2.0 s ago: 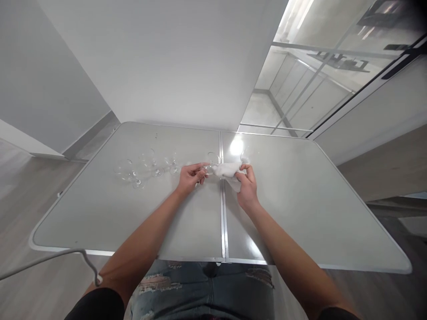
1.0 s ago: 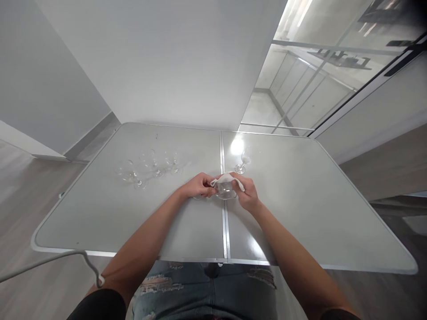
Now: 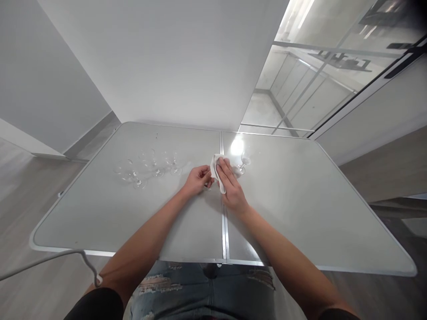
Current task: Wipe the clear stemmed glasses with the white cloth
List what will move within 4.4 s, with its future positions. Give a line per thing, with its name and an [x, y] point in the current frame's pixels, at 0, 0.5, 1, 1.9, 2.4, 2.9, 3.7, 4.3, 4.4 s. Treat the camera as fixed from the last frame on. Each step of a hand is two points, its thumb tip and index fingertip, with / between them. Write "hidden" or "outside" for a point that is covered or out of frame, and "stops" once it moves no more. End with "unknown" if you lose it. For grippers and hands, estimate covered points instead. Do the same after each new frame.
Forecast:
white cloth: [217, 169] [223, 181] [228, 189] [229, 165] [218, 187] [224, 173] [217, 169] [226, 173] [227, 172]
clear stemmed glass: [213, 176] [216, 182] [213, 165] [217, 174] [218, 173] [218, 171] [218, 171] stops
left hand: [215, 174]/[213, 177] [220, 189]/[213, 190] [208, 172]/[210, 170] [213, 180]/[216, 176] [219, 192]/[212, 191] [214, 178]/[216, 176] [212, 183]/[209, 183] [216, 177]/[212, 176] [214, 174]/[211, 173]
right hand: [221, 183]/[217, 166] [222, 182]/[215, 181] [234, 168]/[232, 177] [245, 162]/[230, 159] [232, 194]/[221, 189] [237, 167]/[229, 163] [220, 187]/[212, 178] [234, 170]/[229, 164] [236, 173]/[231, 164]

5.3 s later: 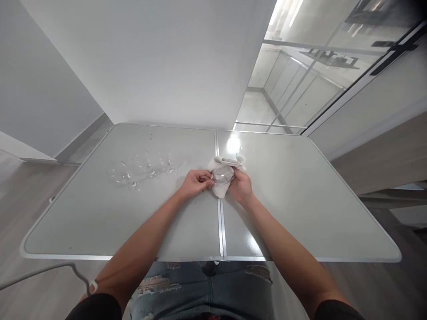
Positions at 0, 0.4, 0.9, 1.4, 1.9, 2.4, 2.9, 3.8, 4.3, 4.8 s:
white cloth: [223, 177] [222, 174] [218, 172] [211, 176] [211, 184] [212, 182] [214, 195] [211, 183] [210, 183] [207, 187]
clear stemmed glass: [220, 176] [216, 170] [206, 168] [198, 166] [202, 169] [202, 171] [204, 170] [201, 170] stops
left hand: [216, 182]/[213, 182] [213, 174]/[213, 164] [212, 180]/[205, 158] [209, 174]/[199, 157] [207, 176]/[204, 160] [209, 178]/[205, 160] [206, 178]/[205, 161] stops
right hand: [233, 165]/[226, 163] [231, 167]/[231, 167] [219, 179]/[219, 175] [220, 177]/[215, 172] [214, 179]/[214, 183] [212, 181]/[215, 179] [216, 177]/[212, 182] [210, 182]/[213, 181] stops

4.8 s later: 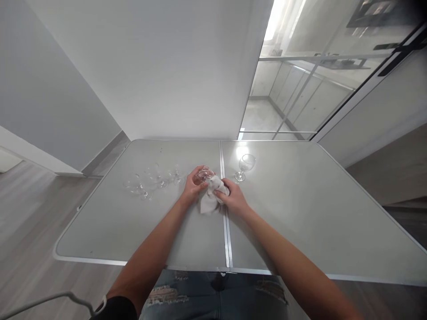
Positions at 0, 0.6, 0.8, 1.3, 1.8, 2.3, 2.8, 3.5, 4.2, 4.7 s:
white cloth: [211, 196] [212, 200] [215, 192] [224, 177] [223, 169] [225, 167] [225, 168] [226, 176] [225, 174] [225, 178]
left hand: [209, 185]/[208, 170] [209, 185]/[208, 170] [209, 186]/[208, 170] [204, 183]/[203, 167] [202, 178]/[193, 165] [203, 178]/[196, 166] [205, 180]/[198, 167] stops
right hand: [216, 191]/[217, 189] [215, 191]/[217, 191] [215, 191]/[218, 191] [231, 177]/[227, 174] [227, 182]/[224, 174] [226, 183]/[223, 177] [228, 182]/[224, 178] [229, 182]/[226, 183] [229, 182]/[226, 183] [228, 182]/[227, 187]

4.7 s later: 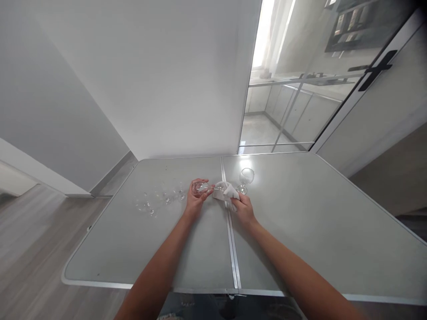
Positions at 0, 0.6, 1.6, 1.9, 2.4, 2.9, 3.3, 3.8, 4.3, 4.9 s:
white cloth: [227, 192] [232, 186] [231, 191] [228, 193] [223, 185] [219, 196] [216, 204] [230, 191] [228, 198] [221, 201]
clear stemmed glass: [205, 188] [206, 188] [206, 188] [205, 188] [208, 192] [208, 195] [209, 193] [215, 198] [220, 219] [212, 199]
left hand: [208, 194]/[203, 183] [209, 196]/[204, 183] [208, 195]/[203, 183] [208, 194]/[203, 183] [214, 201]/[210, 186] [210, 205]/[217, 192] [207, 197]/[214, 188] [214, 202]/[217, 190] [214, 217]/[226, 212] [213, 204]/[215, 192]
right hand: [231, 196]/[230, 201] [234, 195]/[234, 200] [233, 196]/[234, 202] [233, 198]/[235, 204] [230, 202]/[222, 189] unknown

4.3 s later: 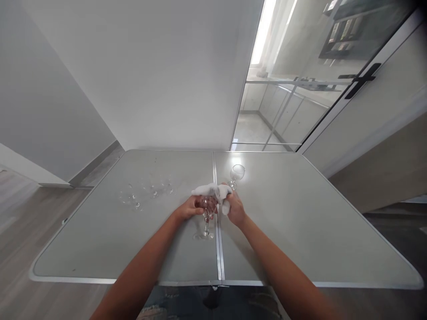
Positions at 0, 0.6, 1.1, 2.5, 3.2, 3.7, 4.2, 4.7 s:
white cloth: [218, 193] [211, 196] [218, 217] [257, 200] [258, 201] [262, 205] [266, 208] [266, 217]
clear stemmed glass: [208, 213] [201, 194] [204, 192] [252, 179] [250, 181] [249, 179] stops
clear stemmed glass: [167, 186] [167, 186] [167, 186] [167, 186] [167, 186] [168, 183] [169, 180] [176, 180]
left hand: [202, 212]/[214, 207] [202, 198]/[205, 187] [203, 203]/[206, 184] [200, 190]/[209, 190] [202, 192]/[202, 199] [178, 178]/[170, 170] [178, 178]/[163, 169] [187, 182]/[175, 176]
right hand: [220, 194]/[218, 198] [223, 204]/[217, 194] [207, 202]/[208, 200] [247, 182]/[247, 183] [244, 185]/[248, 182] [246, 188]/[252, 189] [248, 189]/[255, 188] [253, 212]/[253, 207]

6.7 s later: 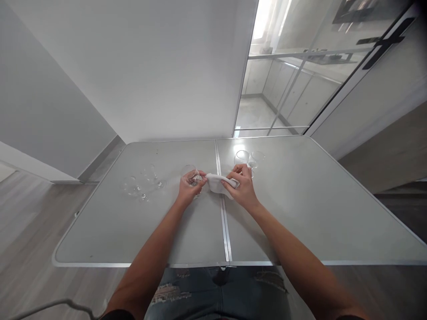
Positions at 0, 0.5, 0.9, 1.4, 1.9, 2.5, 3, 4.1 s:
white cloth: [220, 184] [228, 171] [222, 186] [224, 182] [221, 185] [220, 186] [220, 179] [222, 186]
clear stemmed glass: [193, 177] [210, 182] [213, 185] [214, 184] [215, 186] [215, 188] [212, 183] [216, 187]
left hand: [206, 179]/[204, 177] [213, 187]/[207, 169] [214, 193]/[209, 180] [216, 195]/[211, 178] [216, 194]/[213, 179] [216, 196]/[215, 180] [213, 190]/[211, 174] [217, 194]/[215, 179]
right hand: [224, 180]/[228, 182] [232, 174]/[239, 180] [223, 193]/[222, 181] [228, 183]/[233, 180] [229, 187]/[234, 185] [234, 194]/[228, 195] [230, 189]/[225, 191] [228, 189]/[234, 186]

